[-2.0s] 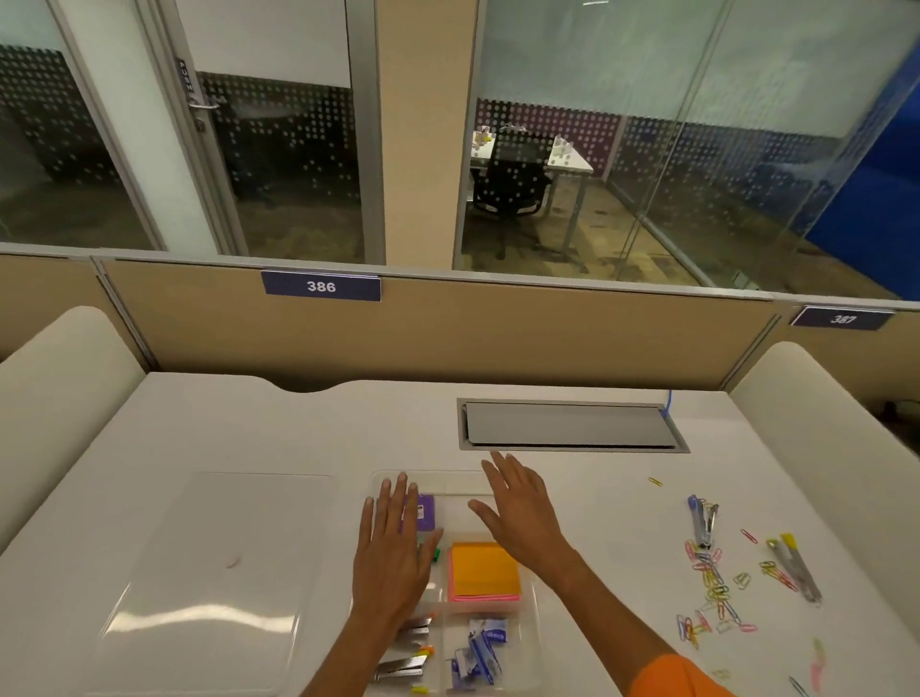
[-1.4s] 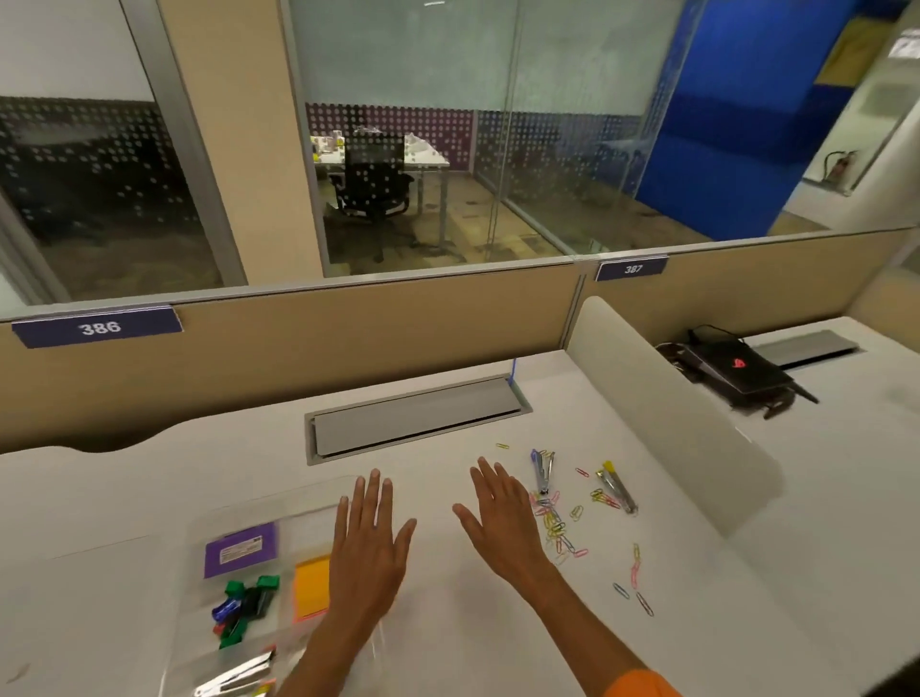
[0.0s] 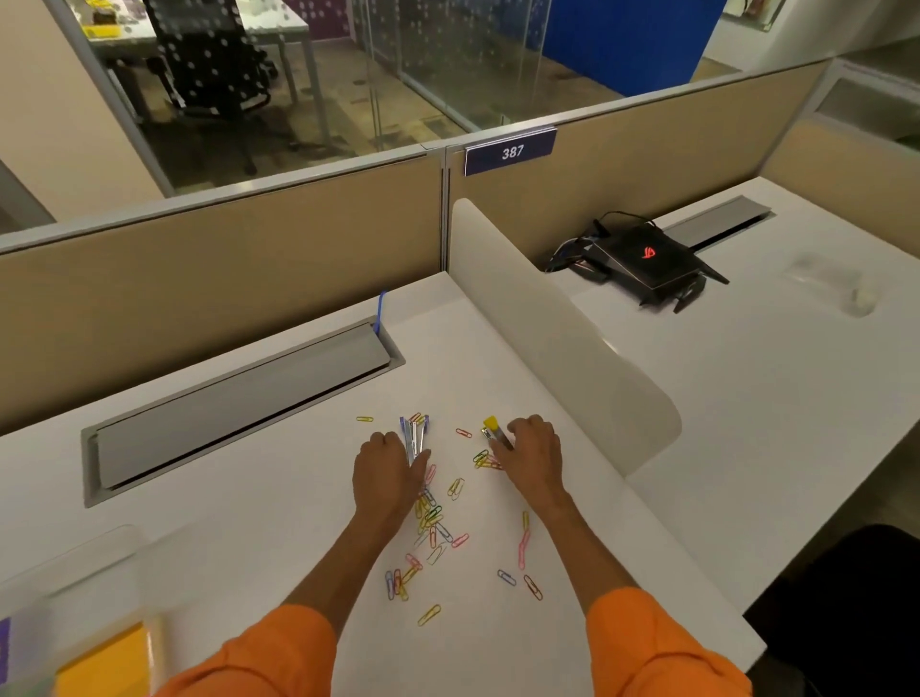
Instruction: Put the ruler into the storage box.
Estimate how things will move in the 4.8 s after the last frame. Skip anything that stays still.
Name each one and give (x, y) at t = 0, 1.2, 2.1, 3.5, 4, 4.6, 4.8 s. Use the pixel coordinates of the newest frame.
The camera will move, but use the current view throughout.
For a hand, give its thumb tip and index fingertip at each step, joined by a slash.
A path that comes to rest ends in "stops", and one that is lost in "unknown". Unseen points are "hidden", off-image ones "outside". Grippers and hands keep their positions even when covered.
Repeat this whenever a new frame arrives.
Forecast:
small metal stapler with blue tip: (415, 437) (398, 454) (394, 480) (234, 587) outside outside outside
small metal stapler with yellow tip: (497, 434) (499, 437) (456, 461) (323, 570) outside outside outside
left hand: (427, 446)/(396, 451) (393, 447)/(388, 455) (395, 501)/(386, 480) (233, 611)/(229, 575) outside outside outside
right hand: (493, 435)/(509, 440) (493, 439)/(494, 447) (424, 463)/(427, 477) (328, 581)/(328, 544) outside outside outside

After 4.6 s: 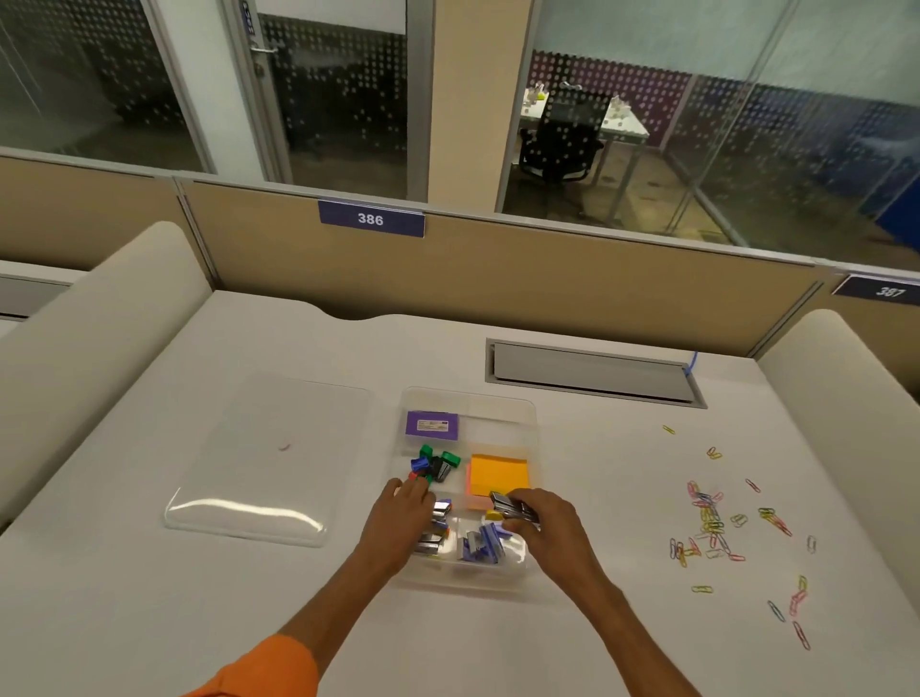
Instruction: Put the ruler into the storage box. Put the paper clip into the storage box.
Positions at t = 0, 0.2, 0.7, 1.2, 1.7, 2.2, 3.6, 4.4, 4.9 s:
small metal stapler with yellow tip: (513, 509) (500, 509) (401, 523) (394, 533) (424, 538) (424, 538) hidden hidden hidden
left hand: (414, 541)/(420, 514) (425, 518)/(429, 495) (371, 496)/(380, 478) (378, 500)/(382, 483) (431, 475)/(416, 448) (539, 481)/(512, 442) (733, 550)/(717, 484) (693, 438)/(668, 422) (639, 405)/(652, 422)
right hand: (506, 520)/(506, 498) (494, 521)/(494, 499) (404, 525)/(409, 505) (394, 541)/(408, 522) (449, 488)/(462, 450) (561, 489)/(572, 456) (784, 556)/(839, 536) (743, 504)/(775, 479) (714, 473)/(736, 445)

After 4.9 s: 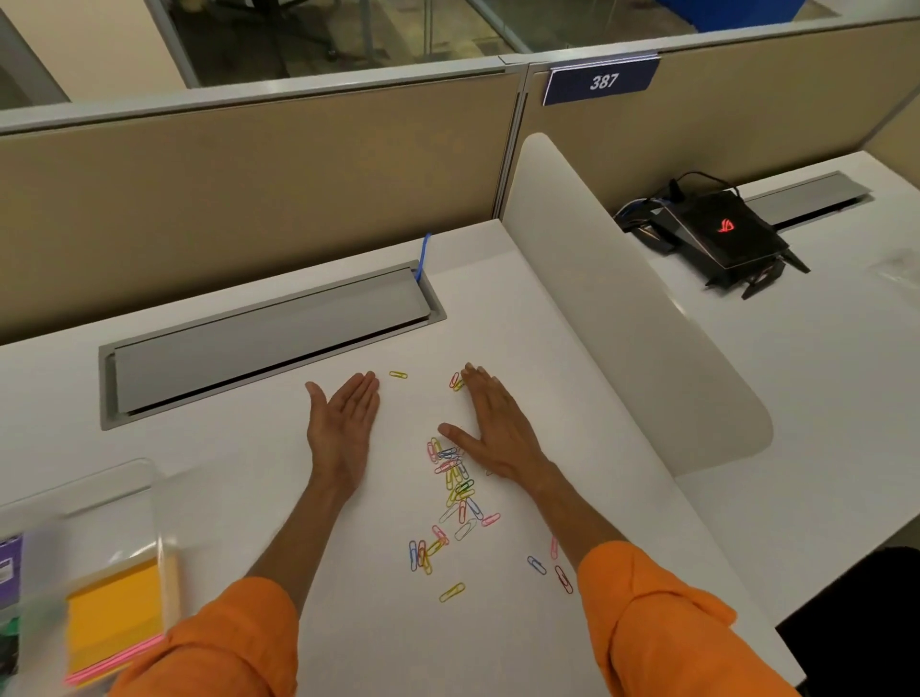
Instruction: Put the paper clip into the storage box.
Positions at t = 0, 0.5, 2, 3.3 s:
bunch of colorful paper clips: (457, 486) (459, 489) (465, 515) (450, 527)
left hand: (321, 381)/(367, 380) (319, 389)/(366, 383) (444, 633)/(395, 527) (364, 462)/(414, 455)
right hand: (445, 425)/(469, 368) (403, 411)/(402, 364) (519, 578)/(555, 490) (424, 564)/(442, 477)

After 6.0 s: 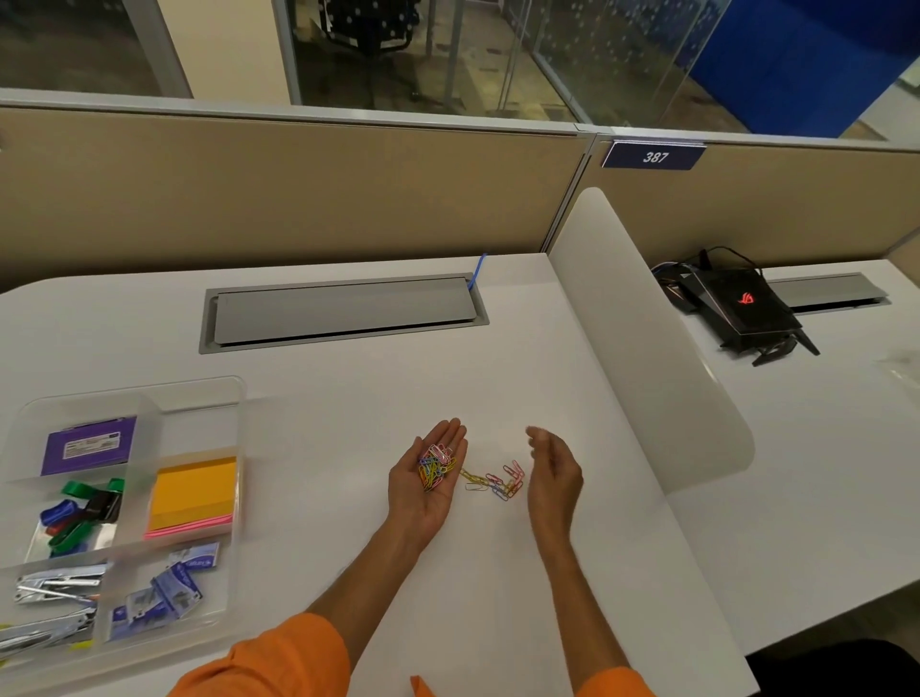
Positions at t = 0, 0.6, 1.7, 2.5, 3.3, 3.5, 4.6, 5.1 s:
bunch of colorful paper clips: (434, 466) (410, 474) (412, 474) (424, 479) (434, 479) (430, 480) (431, 480) (438, 481)
left hand: (427, 441)/(453, 430) (401, 449)/(426, 437) (407, 449)/(436, 439) (420, 452)/(447, 442) (431, 452)/(456, 446) (427, 452)/(453, 444) (427, 454)/(452, 447) (431, 456)/(458, 449)
right hand: (536, 437)/(525, 431) (460, 472)/(463, 443) (501, 486)/(487, 477) (480, 474)/(476, 466) (494, 461)/(496, 453) (501, 513)/(512, 491) (495, 502)/(489, 494) (466, 462)/(460, 454)

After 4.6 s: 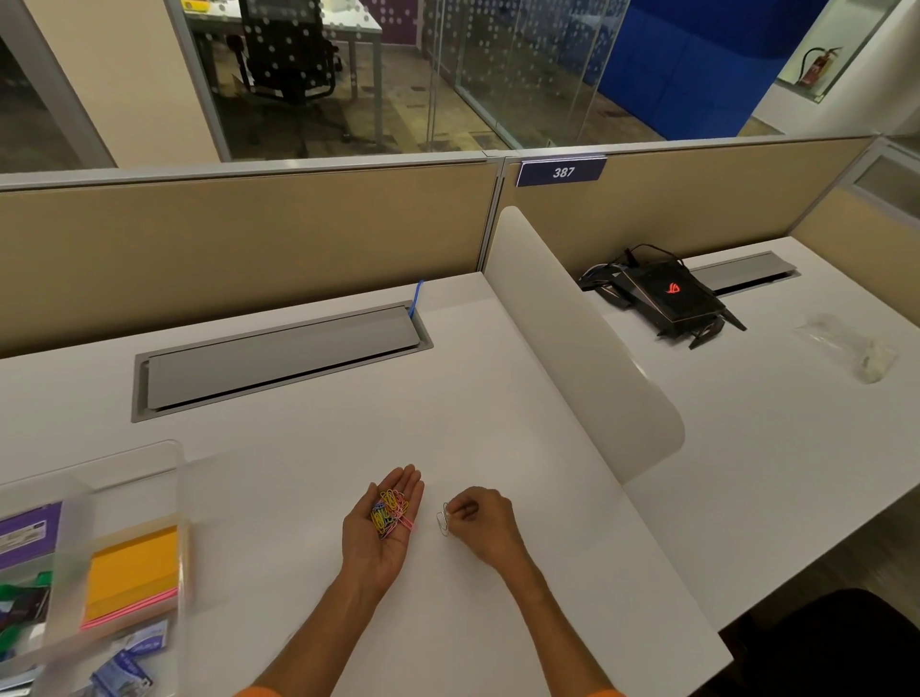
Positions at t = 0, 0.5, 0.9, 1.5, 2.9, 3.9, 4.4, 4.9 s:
bunch of colorful paper clips: (388, 512) (395, 511) (391, 511) (387, 509) (390, 513) (357, 500) (221, 521) (91, 527)
left hand: (380, 486)/(405, 474) (385, 487)/(411, 476) (382, 487)/(408, 475) (377, 486)/(403, 473) (379, 490)/(408, 475) (338, 474)/(372, 457) (198, 499)/(233, 471) (71, 509)/(94, 481)
right hand: (454, 522)/(448, 515) (418, 487)/(411, 480) (460, 524)/(468, 510) (452, 520)/(447, 513) (423, 513)/(428, 502) (416, 474)/(381, 461) (286, 483)/(247, 475) (152, 472)/(109, 483)

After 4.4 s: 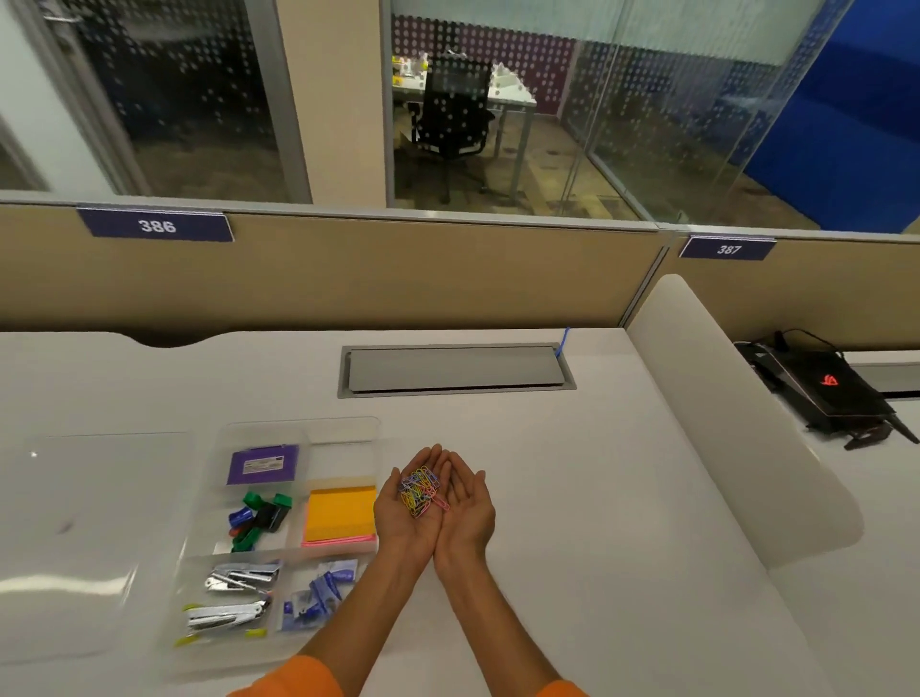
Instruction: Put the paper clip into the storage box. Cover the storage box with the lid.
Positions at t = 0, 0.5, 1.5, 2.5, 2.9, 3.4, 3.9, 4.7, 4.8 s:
bunch of colorful paper clips: (420, 490) (331, 469) (337, 448) (335, 455) (335, 455) (335, 455) (335, 455) (335, 455) hidden
clear plastic lid: (65, 535) (65, 535) (65, 535) (65, 535) (63, 537) (60, 538) (29, 508) (119, 475) (158, 476)
left hand: (405, 467)/(436, 452) (317, 451)/(336, 434) (300, 430)/(325, 437) (31, 523)/(42, 508) outside outside outside (29, 470)/(40, 458) (50, 492)/(53, 474)
right hand: (472, 473)/(443, 458) (376, 438)/(345, 438) (363, 425)/(348, 433) (120, 517)/(126, 500) (89, 616)/(113, 564) (91, 621)/(116, 571) (16, 531)/(51, 532) (140, 423)/(154, 448) (185, 432)/(196, 458)

